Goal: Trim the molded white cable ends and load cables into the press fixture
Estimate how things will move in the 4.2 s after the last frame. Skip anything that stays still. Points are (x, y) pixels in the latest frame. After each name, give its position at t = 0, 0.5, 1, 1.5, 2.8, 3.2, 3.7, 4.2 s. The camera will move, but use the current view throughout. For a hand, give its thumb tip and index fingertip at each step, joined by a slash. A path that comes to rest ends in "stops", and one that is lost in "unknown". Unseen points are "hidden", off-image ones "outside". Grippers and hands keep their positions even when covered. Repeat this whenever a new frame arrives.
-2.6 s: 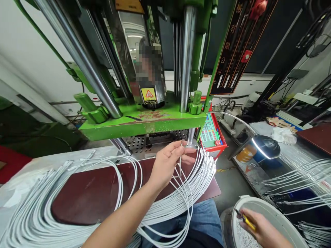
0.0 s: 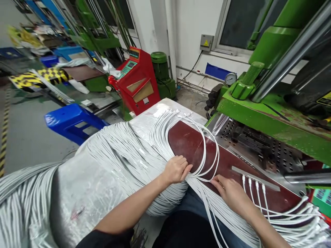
curved bundle of white cables: (189, 178) (182, 170) (183, 171) (182, 171) (180, 175) (179, 171) (184, 171) (181, 177)
clear plastic film strip: hidden hidden hidden hidden (183, 166) (182, 161) (184, 172) (170, 172)
left hand: (190, 166)/(185, 171) (184, 158)/(181, 163) (184, 157)/(180, 163) (182, 156)/(178, 165) (174, 161)/(177, 169) (178, 177)/(180, 169) (187, 180)/(187, 184) (175, 160)/(176, 167)
right hand: (212, 181)/(214, 189) (222, 192)/(223, 201) (186, 172)/(189, 168) (185, 164)/(190, 167) (186, 164)/(188, 174) (186, 163)/(190, 171) (182, 160)/(191, 172) (185, 181)/(184, 172)

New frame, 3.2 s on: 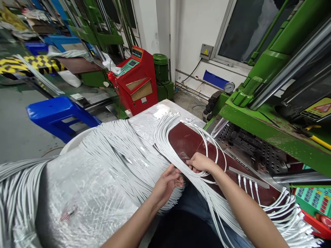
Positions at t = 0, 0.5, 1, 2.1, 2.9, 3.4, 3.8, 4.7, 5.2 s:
curved bundle of white cables: (184, 169) (188, 169) (186, 174) (193, 171) (188, 174) (195, 172) (197, 170) (199, 178) (192, 176)
clear plastic film strip: (184, 160) (186, 170) (176, 168) (194, 157) (156, 154) (177, 172) (178, 170) (192, 168) (191, 155)
left hand: (182, 174)/(183, 167) (191, 177)/(189, 181) (182, 157)/(183, 164) (191, 173)/(191, 172) (156, 153)/(166, 153) (183, 166)/(184, 176) (184, 165)/(186, 174) (190, 149)/(192, 152) (193, 163)/(201, 161)
right hand: (188, 162)/(191, 170) (184, 159)/(193, 170) (189, 178)/(186, 170) (193, 145)/(199, 149) (191, 181)/(188, 169) (191, 175)/(190, 156) (192, 144)/(189, 154) (202, 168)/(199, 169) (197, 162)/(186, 154)

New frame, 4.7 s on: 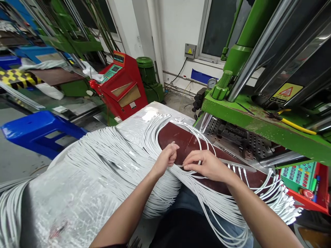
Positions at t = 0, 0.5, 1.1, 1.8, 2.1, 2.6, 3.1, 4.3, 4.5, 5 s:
curved bundle of white cables: (177, 172) (172, 171) (172, 171) (172, 171) (172, 171) (172, 171) (172, 171) (173, 174) (174, 173) (170, 175)
clear plastic film strip: (177, 164) (175, 152) (178, 163) (174, 165) (172, 166) (179, 158) (173, 165) (174, 171) (174, 170) (171, 172)
left hand: (175, 147)/(178, 149) (180, 160)/(187, 156) (167, 168)/(166, 178) (164, 170)/(168, 173) (170, 165)/(173, 171) (169, 159)/(174, 164) (166, 174)/(169, 174) (171, 154)/(179, 166) (171, 155)/(183, 162) (177, 164)/(181, 166)
right hand: (185, 162)/(183, 164) (180, 158)/(169, 151) (189, 149)/(191, 155) (181, 147)/(184, 154) (174, 159)/(177, 164) (185, 146)/(189, 152) (180, 156)/(181, 162) (176, 165)/(176, 170) (174, 166)/(174, 170) (172, 168)/(169, 169)

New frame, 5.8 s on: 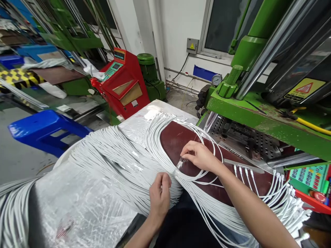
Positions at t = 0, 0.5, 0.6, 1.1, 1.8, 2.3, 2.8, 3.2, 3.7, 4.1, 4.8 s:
left hand: (175, 172)/(174, 173) (173, 172)/(176, 164) (174, 170)/(178, 164) (174, 169)/(179, 166) (182, 159)/(180, 167) (183, 164)/(186, 168) (182, 160)/(178, 170) (184, 162)/(181, 169) (185, 162)/(183, 168) (181, 169)/(182, 171) (176, 169)/(180, 167)
right hand: (183, 156)/(181, 158) (181, 167)/(178, 165) (180, 165)/(181, 166) (187, 161)/(185, 161) (183, 162)/(181, 164) (183, 161)/(180, 158) (183, 166)/(182, 160) (183, 159)/(189, 172) (184, 164)/(186, 169) (183, 170)/(179, 168) (175, 160)/(177, 163)

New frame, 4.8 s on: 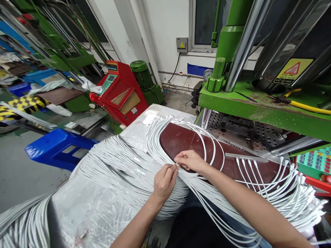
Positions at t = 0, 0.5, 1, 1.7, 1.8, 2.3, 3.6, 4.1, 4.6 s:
left hand: (176, 169)/(179, 168) (174, 175)/(176, 177) (178, 161)/(178, 164) (177, 163)/(177, 172) (177, 164)/(177, 172) (178, 166)/(177, 167) (177, 165)/(172, 164) unknown
right hand: (173, 161)/(176, 164) (176, 163)/(180, 165) (182, 163)/(183, 164) (179, 167)/(179, 165) (179, 166)/(180, 166) (182, 167)/(181, 169) (177, 165)/(175, 166) (177, 168)/(177, 166) (178, 164)/(176, 164)

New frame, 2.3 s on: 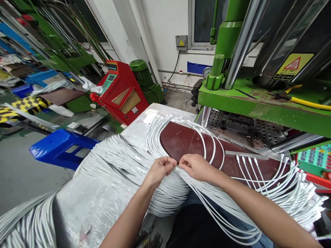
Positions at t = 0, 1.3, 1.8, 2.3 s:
right hand: (182, 165)/(181, 167) (178, 163)/(176, 164) stops

